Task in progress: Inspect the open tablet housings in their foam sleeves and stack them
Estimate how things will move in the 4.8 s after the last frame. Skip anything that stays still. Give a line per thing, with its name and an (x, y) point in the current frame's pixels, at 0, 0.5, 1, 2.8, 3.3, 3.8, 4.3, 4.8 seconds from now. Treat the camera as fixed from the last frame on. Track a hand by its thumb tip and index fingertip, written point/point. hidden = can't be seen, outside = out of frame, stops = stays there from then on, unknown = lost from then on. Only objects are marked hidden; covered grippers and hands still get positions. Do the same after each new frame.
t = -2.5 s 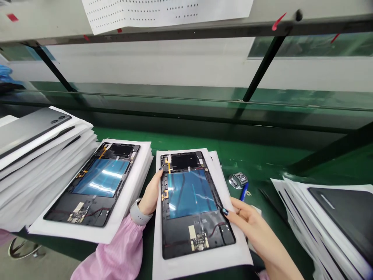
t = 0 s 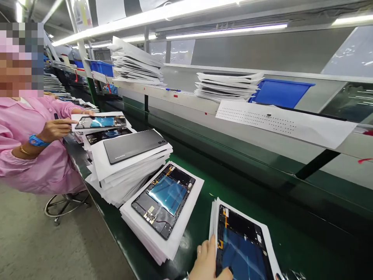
open tablet housing with blue film: hidden (243, 228) (182, 193) (166, 185) stops
stack of housings in white foam sleeves: hidden (241, 231) (180, 201) (171, 197) stops
printed paper record form: hidden hidden (170, 89) (176, 84) (197, 161) (226, 263) (226, 252) (223, 250)
black ballpoint pen with blue end: hidden hidden (165, 86) (174, 80) (188, 130) (203, 188) (221, 255) (233, 233)
blue pen cap with yellow band: hidden hidden hidden hidden hidden hidden (228, 256) (240, 232)

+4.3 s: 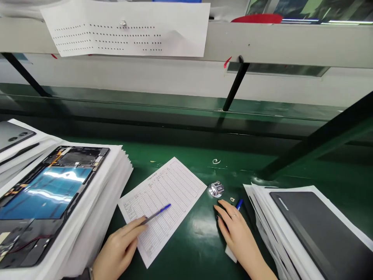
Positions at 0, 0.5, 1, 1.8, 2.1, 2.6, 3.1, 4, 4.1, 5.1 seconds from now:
printed paper record form: (163, 207) (165, 204) (164, 198) (163, 196) (163, 196) (165, 200) (164, 210) stops
black ballpoint pen with blue end: (153, 215) (168, 186) (179, 208) (172, 227) (188, 206) (187, 220) (192, 240) (204, 230) (204, 232) (202, 226)
blue pen cap with yellow band: (166, 208) (177, 181) (193, 199) (165, 199) (156, 199) (156, 194) (158, 195) (160, 197) stops
left hand: (136, 235)/(150, 227) (159, 205)/(169, 194) (165, 221)/(172, 214) (164, 218)/(148, 232) (152, 197)/(148, 210) (152, 195)/(153, 198) (154, 197)/(154, 201) (156, 199)/(158, 202) stops
right hand: (221, 218)/(214, 208) (214, 215)/(209, 206) (179, 208)/(174, 207) (165, 227)/(173, 241) (189, 206)/(185, 196) (179, 212)/(179, 203) (182, 227)/(174, 214) (179, 221)/(185, 233) (178, 219)/(183, 231) (181, 218)/(191, 232)

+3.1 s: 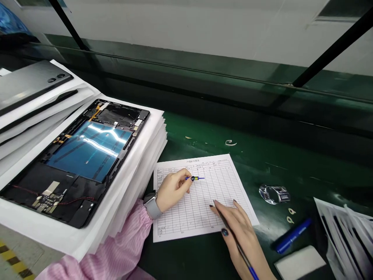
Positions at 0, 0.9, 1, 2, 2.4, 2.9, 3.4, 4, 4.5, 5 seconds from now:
black ballpoint pen with blue end: (238, 245) (257, 241) (258, 243) (253, 234) (253, 234) (254, 234) (257, 231) (256, 226) (242, 226) (243, 227)
blue pen cap with yellow band: (196, 178) (197, 181) (198, 181) (199, 183) (198, 183) (198, 182) (199, 183) (205, 195) (210, 212) (211, 214)
left hand: (190, 179)/(191, 184) (193, 182)/(194, 185) (193, 182)/(194, 185) (193, 183)/(195, 185) (193, 183)/(195, 186) (193, 184)/(195, 185) (193, 184)/(195, 185) (199, 193)/(203, 196) (205, 210)/(207, 215) (208, 211)/(209, 218)
right hand: (224, 223)/(214, 205) (220, 215)/(228, 233) (219, 214)/(226, 229) (223, 213)/(236, 235) (225, 213)/(239, 235) (226, 213)/(241, 235) (229, 212)/(242, 233) (237, 212)/(237, 218) (226, 216)/(231, 227) (226, 216)/(227, 226)

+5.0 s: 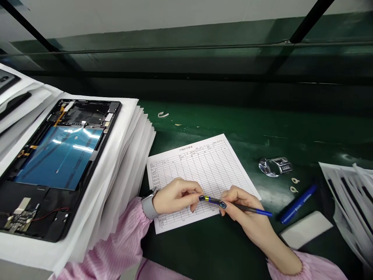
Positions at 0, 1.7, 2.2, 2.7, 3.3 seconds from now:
printed paper record form: (200, 182) (200, 182) (191, 181) stops
black ballpoint pen with blue end: (240, 207) hidden hidden hidden (222, 154)
blue pen cap with yellow band: (207, 198) hidden (214, 226) (213, 208) hidden
left hand: (203, 197)/(206, 203) (235, 247)/(210, 228) (222, 241)/(207, 220) (213, 210)/(210, 208) (210, 210)/(208, 209)

